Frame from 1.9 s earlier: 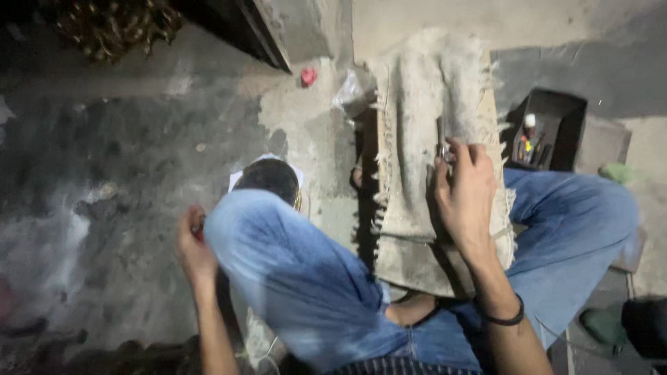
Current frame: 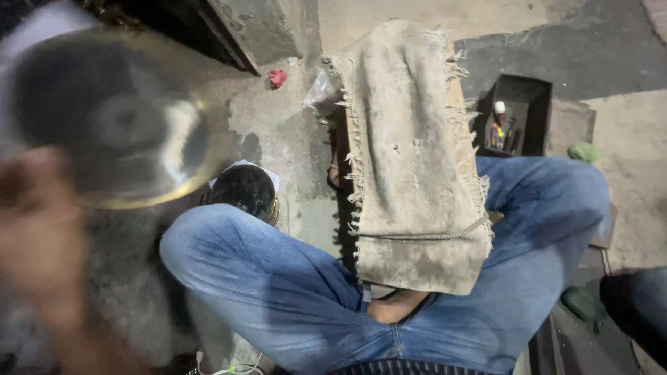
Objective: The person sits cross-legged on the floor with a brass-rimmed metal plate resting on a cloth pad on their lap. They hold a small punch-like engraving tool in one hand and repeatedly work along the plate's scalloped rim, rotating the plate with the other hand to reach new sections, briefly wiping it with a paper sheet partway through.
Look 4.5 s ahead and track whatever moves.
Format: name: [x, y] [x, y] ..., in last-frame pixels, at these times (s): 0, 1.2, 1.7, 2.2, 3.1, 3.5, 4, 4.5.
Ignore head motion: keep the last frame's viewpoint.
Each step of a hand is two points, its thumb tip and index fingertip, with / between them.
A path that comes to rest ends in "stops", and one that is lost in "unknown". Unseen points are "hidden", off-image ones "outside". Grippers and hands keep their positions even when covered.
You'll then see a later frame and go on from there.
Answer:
brass-rimmed metal plate: [117, 117] [428, 182] [423, 178] [428, 172] [416, 176] [410, 178] [420, 179] [420, 179]
slim metal engraving tool: hidden [516, 165] [511, 157] [569, 139] [519, 132] [516, 141] [516, 147] [511, 149]
white paper sheet: [44, 31] [268, 156] hidden hidden hidden hidden hidden hidden
left hand: [52, 195]/[47, 186] [203, 184]/[197, 175] [110, 237]/[86, 225] [391, 181]/[370, 161] [391, 187]/[357, 146] [400, 194]/[363, 140] [403, 192]/[373, 143] [404, 194]/[371, 140]
right hand: [590, 186]/[594, 185] [486, 168]/[486, 168] [482, 162]/[478, 159] [571, 122]/[537, 132] [491, 148]/[500, 136] [482, 155]/[492, 140] [490, 155]/[498, 137] [486, 156]/[493, 147]

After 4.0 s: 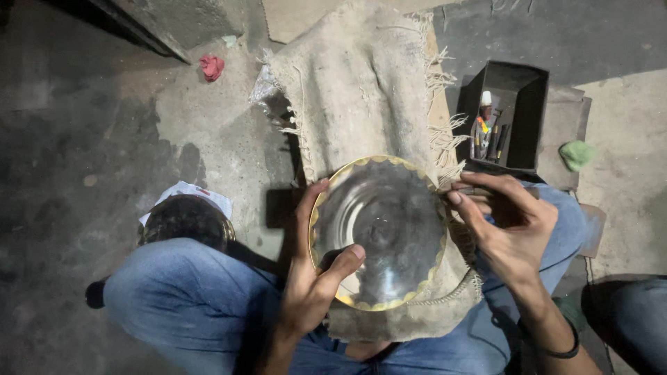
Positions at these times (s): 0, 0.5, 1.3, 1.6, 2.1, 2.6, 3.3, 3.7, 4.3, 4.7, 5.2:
left hand: [357, 252]/[323, 182] [359, 250]/[320, 180] [359, 247]/[318, 181] [357, 249]/[320, 182] [361, 256]/[314, 199] [363, 260]/[315, 208] [362, 260]/[316, 207] [362, 258]/[316, 208] [363, 262]/[318, 216] [366, 263]/[316, 223] [364, 264]/[314, 222]
right hand: [457, 193]/[466, 172] [453, 192]/[460, 183] [456, 201]/[454, 193] [461, 206]/[458, 195] [461, 200]/[469, 188] [451, 199]/[459, 187] [450, 204]/[450, 194] [452, 206]/[450, 197] [467, 203]/[472, 190] [449, 197]/[456, 188] [448, 195]/[451, 185]

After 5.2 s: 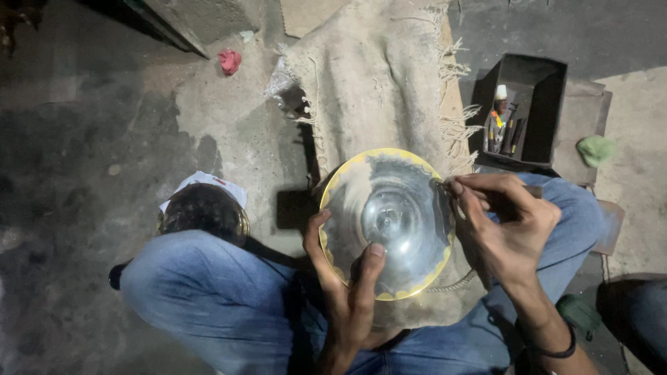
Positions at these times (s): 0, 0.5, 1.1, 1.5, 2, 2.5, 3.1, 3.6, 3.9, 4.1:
brass-rimmed metal plate: [388, 224] [386, 223] [385, 223] [379, 224] [380, 224] [380, 222] [373, 225] [381, 225] stops
left hand: [376, 253]/[327, 212] [377, 251]/[325, 210] [374, 250]/[322, 214] [373, 252]/[320, 224] [376, 256]/[323, 228] [377, 256]/[324, 227] [396, 276]/[322, 235] [417, 300]/[339, 246] [421, 308]/[356, 257] [423, 313]/[383, 268]
right hand: [461, 186]/[464, 175] [463, 192]/[460, 183] [470, 192]/[474, 182] [457, 190]/[461, 182] [459, 195]/[456, 184] [461, 205]/[458, 193] [456, 200]/[462, 183] [454, 189]/[459, 177] [458, 188]/[459, 178] [463, 192]/[459, 181]

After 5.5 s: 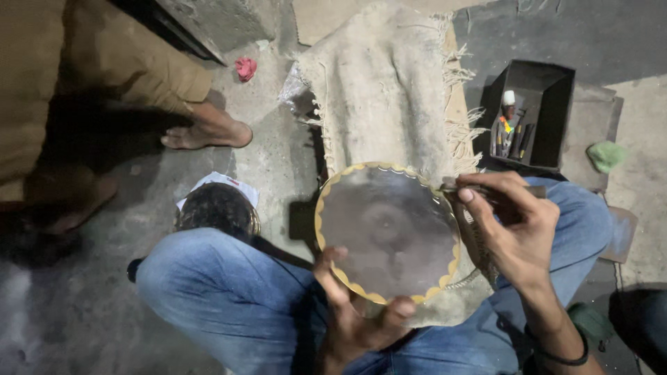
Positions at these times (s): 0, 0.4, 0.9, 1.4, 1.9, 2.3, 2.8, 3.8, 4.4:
brass-rimmed metal plate: [388, 232] [400, 236] [404, 233] [405, 233] [405, 234] [405, 233] [390, 226] [398, 234] [399, 234]
slim metal engraving tool: [492, 190] [492, 190] [503, 193] [501, 190] [502, 190] [506, 191] [495, 196] [498, 194] [496, 182]
left hand: [414, 300]/[371, 284] [438, 316]/[335, 242] [436, 311]/[352, 235] [449, 305]/[361, 234] [453, 307]/[368, 235] [457, 304]/[367, 231] [447, 292]/[332, 226] [414, 332]/[330, 233] [418, 322]/[339, 224]
right hand: [464, 192]/[465, 177] [465, 192]/[465, 180] [472, 190]/[476, 178] [474, 191]/[474, 182] [475, 198]/[470, 186] [479, 206]/[475, 194] [470, 204]/[469, 189] [469, 196]/[473, 187] [462, 184]/[468, 172]

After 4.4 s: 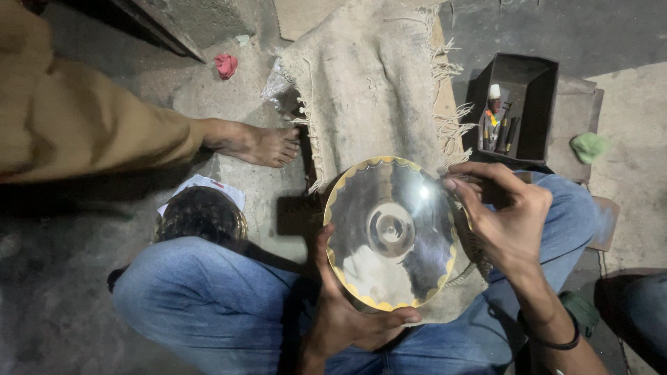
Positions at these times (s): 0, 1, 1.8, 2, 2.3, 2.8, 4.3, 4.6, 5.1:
brass-rimmed metal plate: [390, 233] [390, 232] [381, 225] [382, 226] [383, 226] [383, 226] [380, 222] stops
left hand: [412, 322]/[328, 225] [412, 316]/[328, 229] [414, 304]/[324, 236] [415, 303]/[325, 235] [417, 305]/[329, 235] [419, 308]/[330, 237] [422, 295]/[337, 244] [423, 296]/[341, 244] [421, 307]/[378, 272]
right hand: [452, 181]/[457, 168] [458, 193]/[452, 181] [458, 178]/[461, 164] [448, 181]/[452, 168] [449, 179]/[452, 169] [453, 186]/[448, 176] [449, 179]/[453, 169] [447, 184]/[446, 175] [453, 195]/[450, 183]

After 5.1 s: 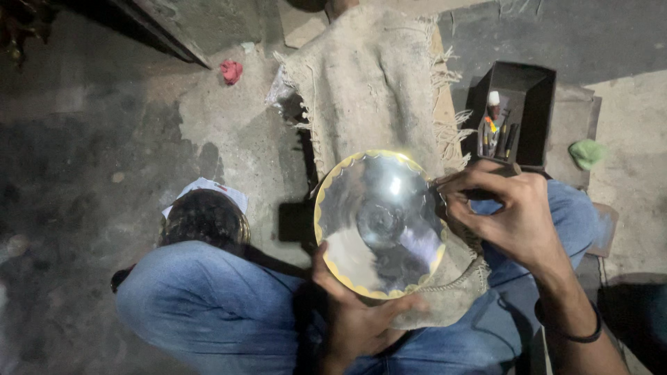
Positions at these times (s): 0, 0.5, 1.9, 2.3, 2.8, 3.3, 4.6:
brass-rimmed metal plate: [380, 224] [382, 238] [384, 235] stops
slim metal engraving tool: [476, 178] [493, 184] [476, 181] [474, 182] [476, 179] [475, 178] [483, 188]
left hand: [423, 312]/[379, 276] [418, 309]/[338, 255] [387, 318]/[321, 215] [386, 317]/[322, 215] [388, 315]/[324, 221] [389, 316]/[324, 223] [405, 312]/[329, 232]
right hand: [454, 200]/[451, 188] [461, 186]/[466, 177] [447, 190]/[446, 179] [448, 191]/[445, 181] [453, 196]/[447, 187] [458, 202]/[453, 191] [456, 201]/[453, 189]

